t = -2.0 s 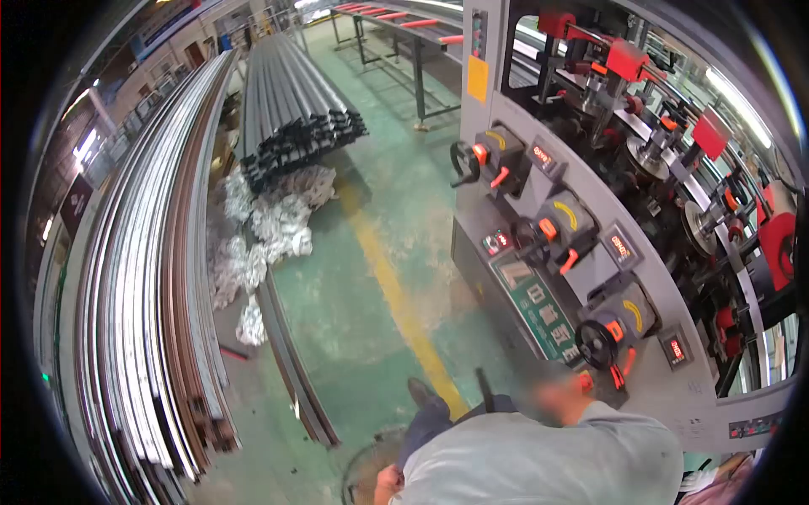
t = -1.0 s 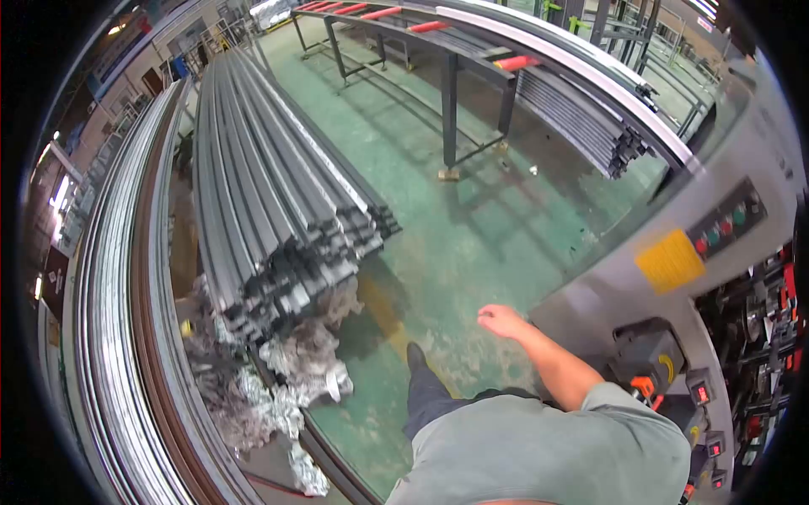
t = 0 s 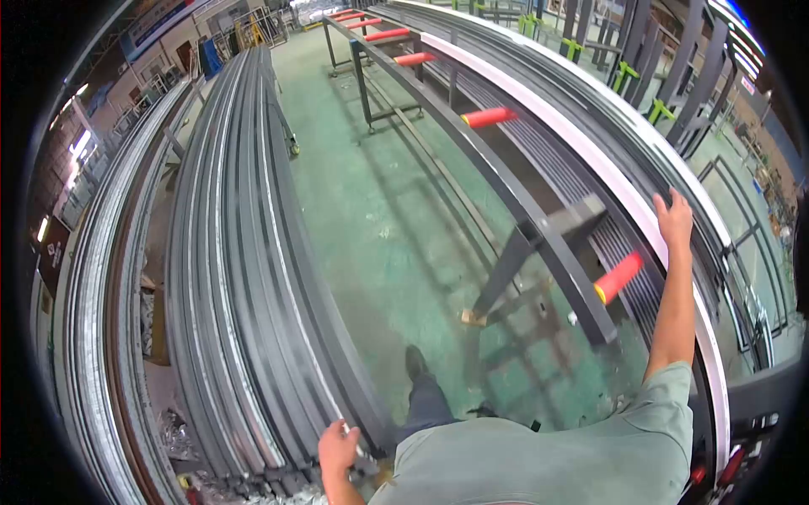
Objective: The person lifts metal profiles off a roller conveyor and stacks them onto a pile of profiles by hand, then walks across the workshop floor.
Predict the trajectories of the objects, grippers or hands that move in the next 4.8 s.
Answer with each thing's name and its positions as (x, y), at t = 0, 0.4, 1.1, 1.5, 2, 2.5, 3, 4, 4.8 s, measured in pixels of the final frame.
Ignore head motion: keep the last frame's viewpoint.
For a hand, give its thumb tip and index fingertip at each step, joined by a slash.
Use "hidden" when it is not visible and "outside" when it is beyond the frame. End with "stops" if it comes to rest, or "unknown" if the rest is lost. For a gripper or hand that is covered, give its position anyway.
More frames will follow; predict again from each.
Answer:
long metal profile with white film: (607, 177) (512, 92) (436, 44) (417, 37) (391, 25) (355, 14) (343, 9) (332, 5) (333, 4)
left hand: (357, 433)/(345, 426) (323, 222)/(323, 220) (281, 133)/(278, 140) (294, 87)/(294, 92) (306, 71)/(306, 75) (294, 62)/(294, 65) (289, 48)/(289, 51) (289, 36)/(289, 37) (325, 7)/(327, 3)
right hand: (659, 198)/(674, 189) (544, 131)/(561, 126) (448, 44)/(466, 50) (421, 39)/(434, 37) (391, 25)/(402, 24) (353, 15)/(361, 13) (344, 8)/(350, 6) (334, 8)/(338, 6) (331, 7)/(332, 6)

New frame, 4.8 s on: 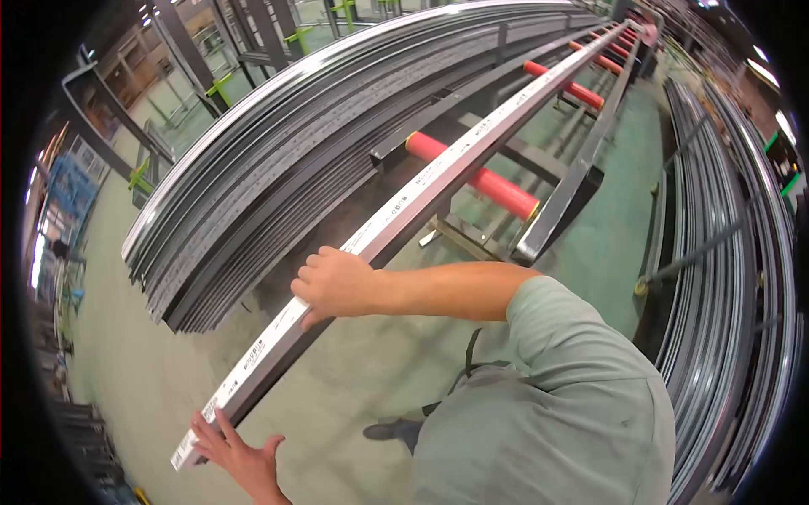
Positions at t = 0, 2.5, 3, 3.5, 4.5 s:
long metal profile with white film: (461, 154) hidden hidden hidden (151, 147)

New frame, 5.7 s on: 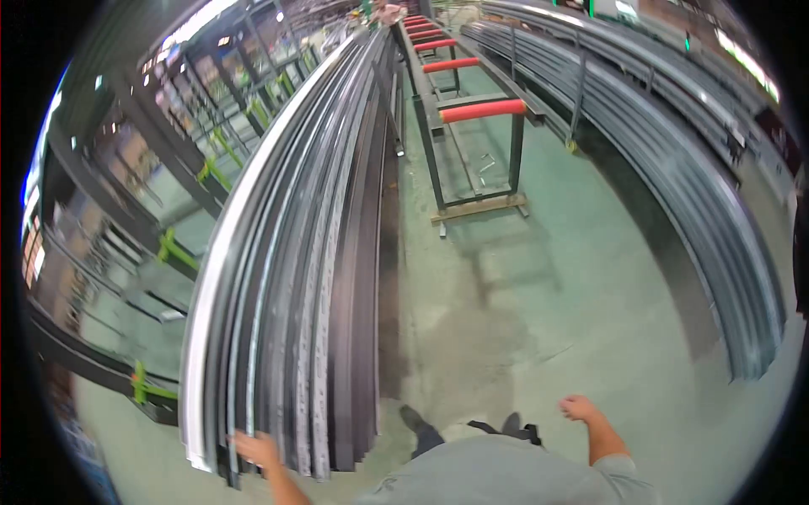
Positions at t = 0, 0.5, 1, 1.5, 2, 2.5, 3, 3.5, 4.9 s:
left hand: (257, 437)/(236, 432) (436, 407)/(436, 405) (517, 337)/(514, 340) (601, 212)/(594, 214) (547, 104)/(532, 96) (545, 109)/(529, 97) (544, 110)/(525, 103) (582, 302)/(579, 311) (674, 374)/(676, 376)
right hand: (564, 403)/(564, 406) (572, 445)/(575, 447) (617, 397)/(617, 398) (665, 292)/(662, 295) (667, 267)/(665, 269) (646, 203)/(648, 207) (639, 191)/(639, 195) (648, 222)/(649, 226) (670, 252)/(672, 252)

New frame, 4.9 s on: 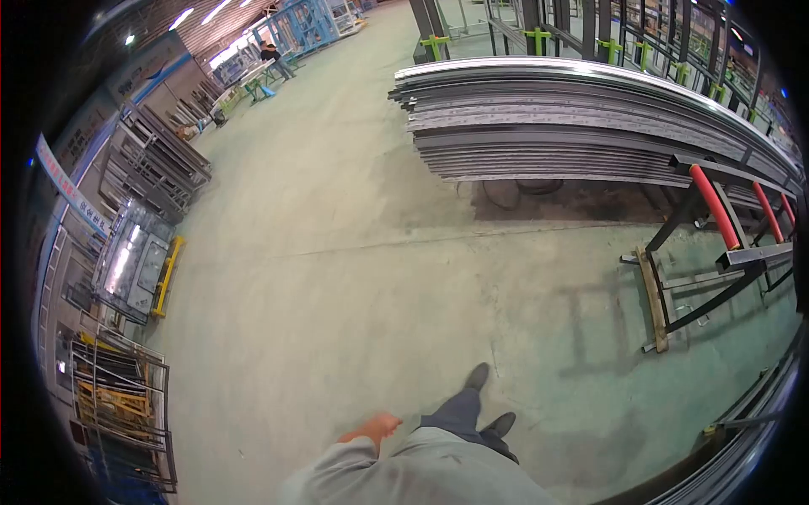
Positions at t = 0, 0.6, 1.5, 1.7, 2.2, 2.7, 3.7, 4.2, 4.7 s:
left hand: (401, 423)/(397, 428) (343, 353)/(344, 358) (328, 346)/(328, 350) (337, 343)/(337, 346) (333, 354)/(333, 358) (328, 362)/(327, 367) unknown
right hand: (552, 487)/(550, 490) (424, 422)/(430, 413) (305, 427)/(313, 413) (278, 428)/(296, 421) (255, 459)/(273, 433) (276, 366)/(298, 373) unknown

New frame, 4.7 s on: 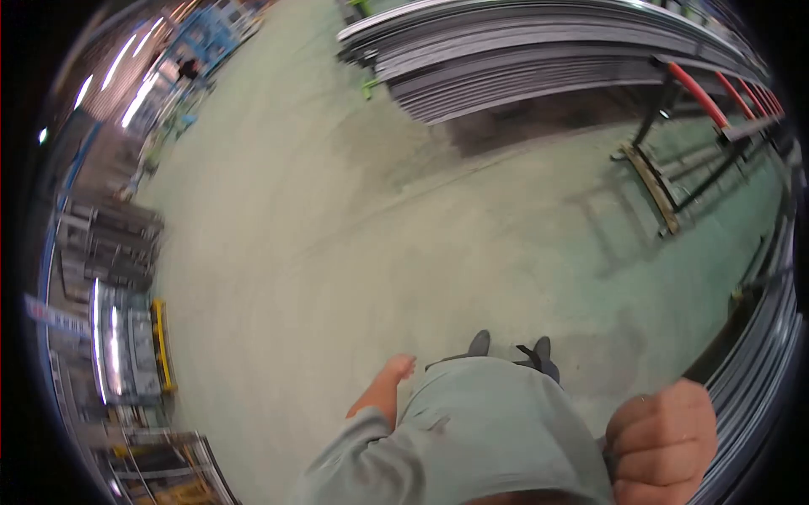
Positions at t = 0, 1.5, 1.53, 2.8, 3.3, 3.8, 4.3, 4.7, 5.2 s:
left hand: (414, 357)/(414, 364) (422, 348)/(423, 352) (421, 348)/(422, 352) (425, 339)/(426, 349) (434, 333)/(434, 344) (439, 331)/(437, 343) (438, 333)/(436, 345) (433, 336)/(431, 349) (422, 344)/(420, 356)
right hand: outside/(611, 490) (577, 407)/(574, 412) (576, 409)/(573, 414) (572, 413)/(567, 415) stops

